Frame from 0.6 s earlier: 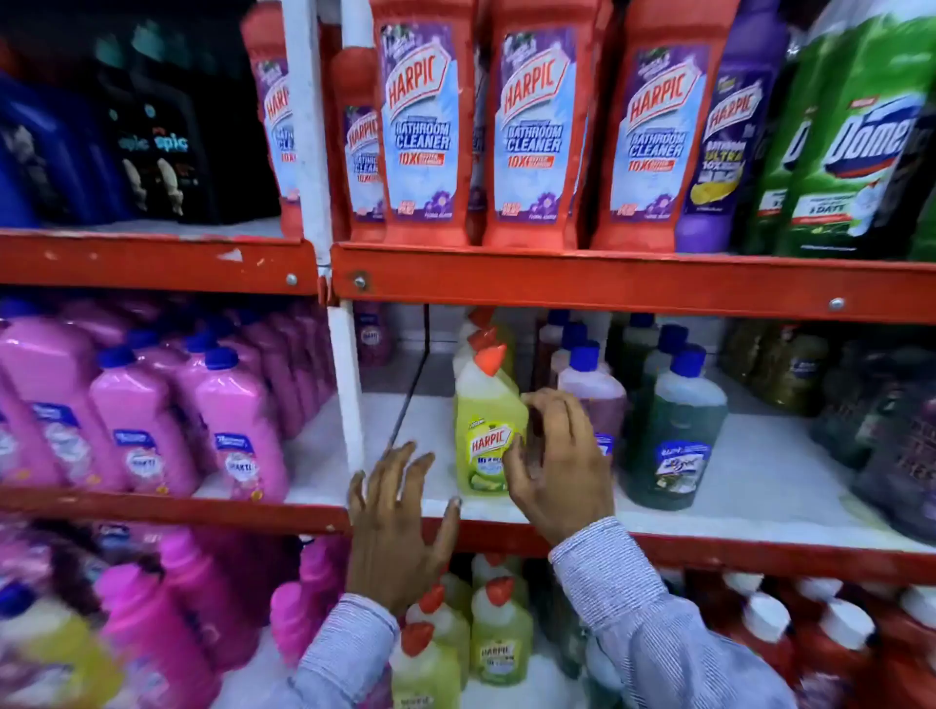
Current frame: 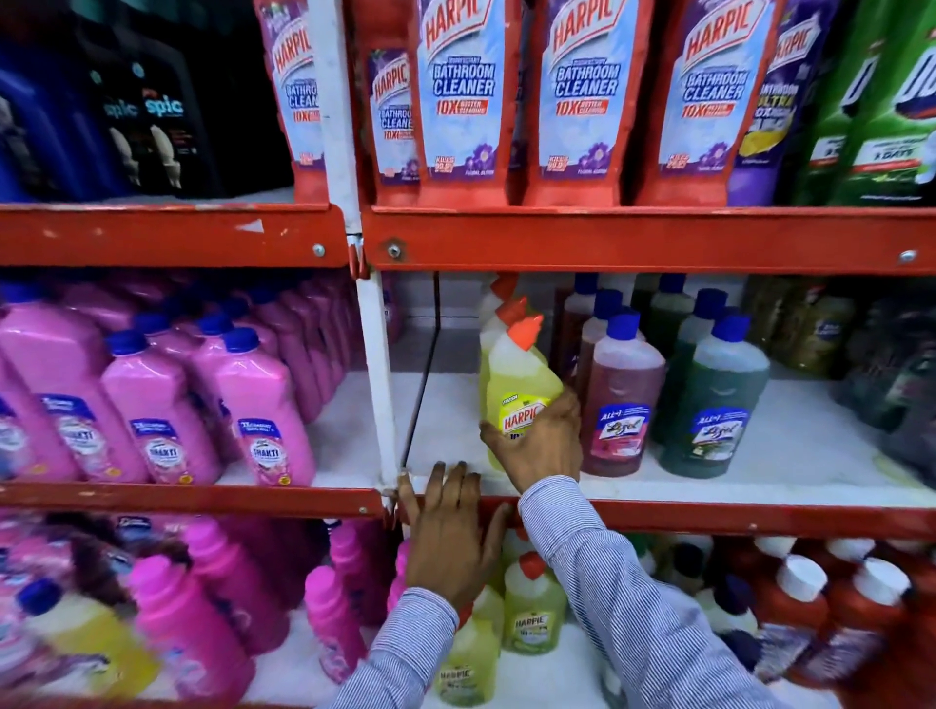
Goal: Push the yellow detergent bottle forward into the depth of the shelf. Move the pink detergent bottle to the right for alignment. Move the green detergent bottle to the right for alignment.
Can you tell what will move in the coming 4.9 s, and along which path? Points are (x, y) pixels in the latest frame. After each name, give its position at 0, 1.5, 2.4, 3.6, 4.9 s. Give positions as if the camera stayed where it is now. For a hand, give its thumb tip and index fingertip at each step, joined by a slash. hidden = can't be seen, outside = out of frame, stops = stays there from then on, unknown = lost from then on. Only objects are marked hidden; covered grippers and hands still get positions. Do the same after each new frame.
yellow Harpic bottle with orange cap: (522, 401) (524, 426) stops
pink Lizol bottle with blue cap: (620, 401) (623, 399) (635, 420) stops
green Lizol bottle with blue cap: (717, 401) (717, 401) (714, 397) (753, 422) (745, 423)
left hand: (502, 509)/(473, 487) (504, 508)/(470, 490) (509, 509)/(476, 490) (507, 509)/(471, 483) (509, 489)/(477, 445)
right hand: (480, 426)/(556, 398) (576, 445)/(649, 429) (676, 443)/(756, 431) (737, 460)/(766, 451) (610, 496)/(605, 479)

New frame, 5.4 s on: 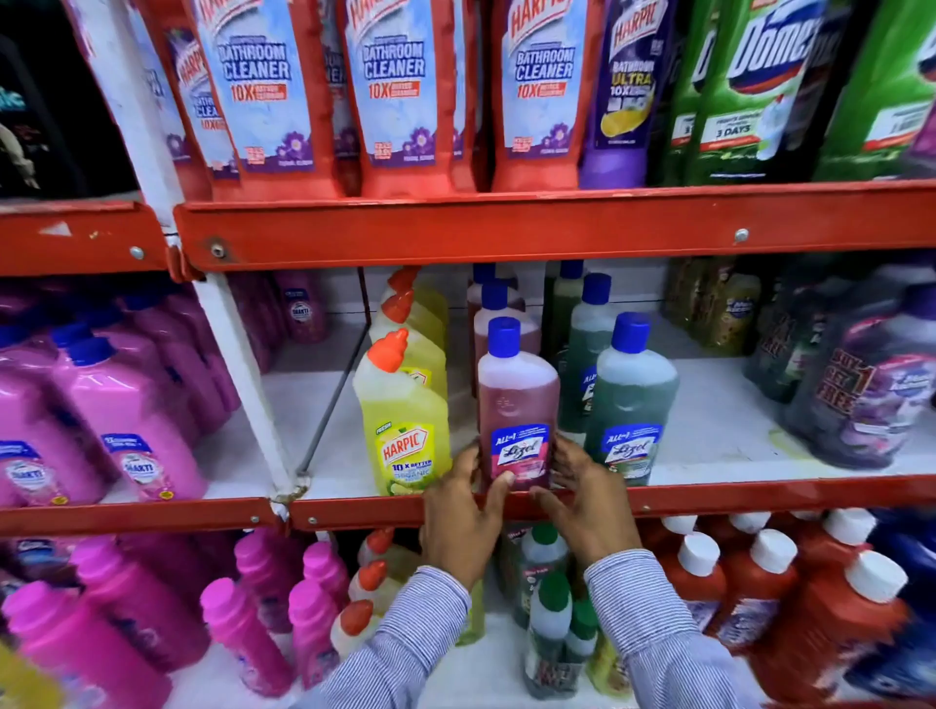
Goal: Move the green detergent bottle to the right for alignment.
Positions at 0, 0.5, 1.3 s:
left hand: (512, 467)/(488, 440) (519, 476)/(482, 442) (618, 460)/(589, 442)
right hand: (529, 495)/(542, 427) (543, 500)/(550, 440) (639, 481)/(644, 428)

